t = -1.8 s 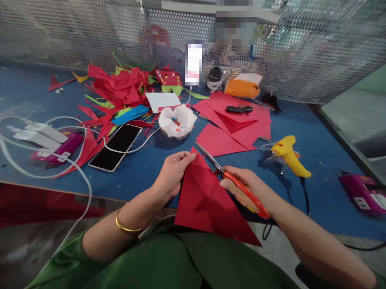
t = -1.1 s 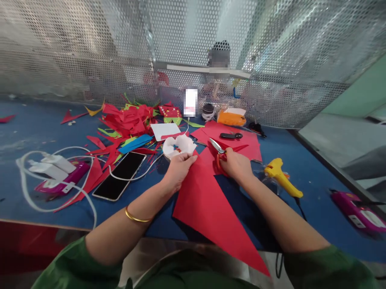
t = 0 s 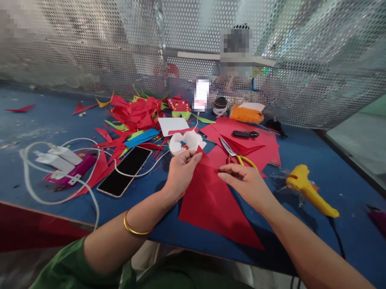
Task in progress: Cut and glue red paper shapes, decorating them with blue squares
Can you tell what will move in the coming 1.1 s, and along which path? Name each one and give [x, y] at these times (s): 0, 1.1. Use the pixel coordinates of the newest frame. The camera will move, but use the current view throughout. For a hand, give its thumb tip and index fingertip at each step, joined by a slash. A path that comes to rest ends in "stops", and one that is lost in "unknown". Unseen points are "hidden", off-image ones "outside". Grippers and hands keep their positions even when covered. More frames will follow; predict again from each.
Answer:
right hand: [220, 173]/[217, 172] [216, 171]/[222, 180]

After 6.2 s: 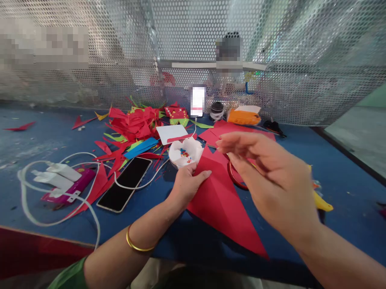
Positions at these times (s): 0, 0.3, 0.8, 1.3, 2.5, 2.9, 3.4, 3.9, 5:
red paper triangle: hidden [223, 203] [225, 215] [217, 208] [216, 215] [217, 214] [214, 192] [213, 221] [212, 197]
scissors with red and yellow handles: [234, 167] [234, 167] [234, 167] [237, 163] [236, 160] stops
right hand: [235, 157]/[222, 146] [231, 173]/[228, 160] [226, 182]/[221, 174] [240, 170]/[233, 170] [245, 169]/[241, 168] [232, 178]/[234, 192] [250, 191]/[234, 191] [231, 232]/[211, 221] [223, 209]/[227, 201]

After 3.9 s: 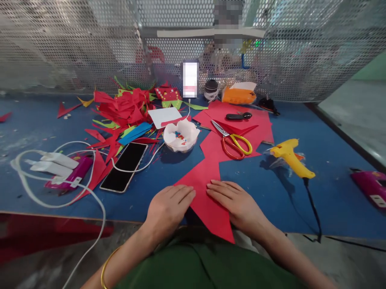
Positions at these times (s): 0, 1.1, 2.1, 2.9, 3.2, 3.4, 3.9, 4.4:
red paper triangle: [207, 193] [206, 173] [204, 174] [203, 173] [204, 173] [205, 172] stops
left hand: [188, 198]/[196, 193] [173, 187]/[175, 189] [174, 184]/[173, 188] [174, 184]/[172, 187] [179, 187]/[191, 181] [182, 191]/[198, 183] [200, 199]/[206, 179] [205, 206]/[208, 181]
right hand: [223, 200]/[205, 193] [216, 182]/[220, 176] [215, 181]/[222, 174] [214, 181]/[220, 172] [214, 180]/[219, 170] [214, 179]/[219, 169] [216, 178]/[219, 168] [224, 179]/[225, 166]

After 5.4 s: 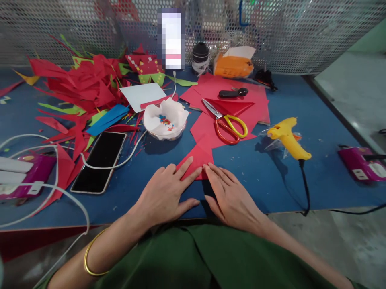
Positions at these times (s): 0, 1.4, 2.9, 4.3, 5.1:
red paper triangle: [198, 159] [195, 161] [219, 145] [210, 160] [255, 96]
left hand: [198, 199]/[201, 169] [182, 203]/[181, 180] [177, 111]/[184, 128] [196, 136]/[196, 145] [191, 116]/[193, 133]
right hand: [207, 194]/[204, 169] [205, 200]/[200, 179] [227, 118]/[228, 120] [231, 118]/[226, 122] [289, 107]/[288, 102]

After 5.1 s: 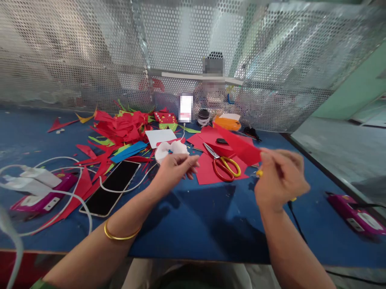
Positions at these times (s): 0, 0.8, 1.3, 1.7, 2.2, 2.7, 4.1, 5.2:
red paper triangle: [238, 146] [209, 161] [206, 165] [201, 161] [208, 163] [199, 173] [190, 163] [202, 186]
scissors with red and yellow handles: [220, 160] [220, 160] [220, 160] [220, 160] [220, 160] [220, 160] [228, 160] [238, 167]
left hand: [197, 155]/[198, 166] [207, 168]/[206, 171] [209, 170]/[206, 170] [205, 167]/[200, 169] [178, 143]/[177, 143] [202, 163]/[200, 162] [191, 163]/[189, 160] [193, 197]/[215, 186]
right hand: [260, 155]/[258, 152] [219, 161]/[226, 162] [227, 158]/[231, 157] [227, 164]/[217, 157] [226, 167]/[223, 163] [220, 172]/[218, 166] [230, 171]/[230, 158] [224, 169]/[226, 163]

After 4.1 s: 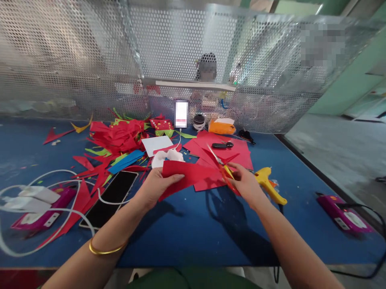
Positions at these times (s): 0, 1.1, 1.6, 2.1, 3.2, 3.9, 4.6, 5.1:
red paper triangle: [186, 175] [197, 199] [207, 215] [200, 188] [197, 183] [196, 188] [196, 185] [197, 191]
scissors with red and yellow handles: [223, 167] [232, 177] [236, 169] [219, 171] [223, 176] [222, 189] [226, 192] [223, 190]
left hand: [186, 175]/[185, 171] [189, 209]/[209, 199] [221, 202]/[216, 197] [202, 175]/[201, 175] [192, 167]/[191, 166] [196, 169]/[196, 168] [196, 167]/[194, 168] [198, 172]/[198, 171]
right hand: [225, 178]/[225, 165] [218, 181]/[221, 173] [216, 179]/[217, 165] [210, 186]/[213, 172] [220, 196]/[221, 176] [219, 213]/[216, 187] [221, 215]/[219, 188] [217, 210]/[215, 189]

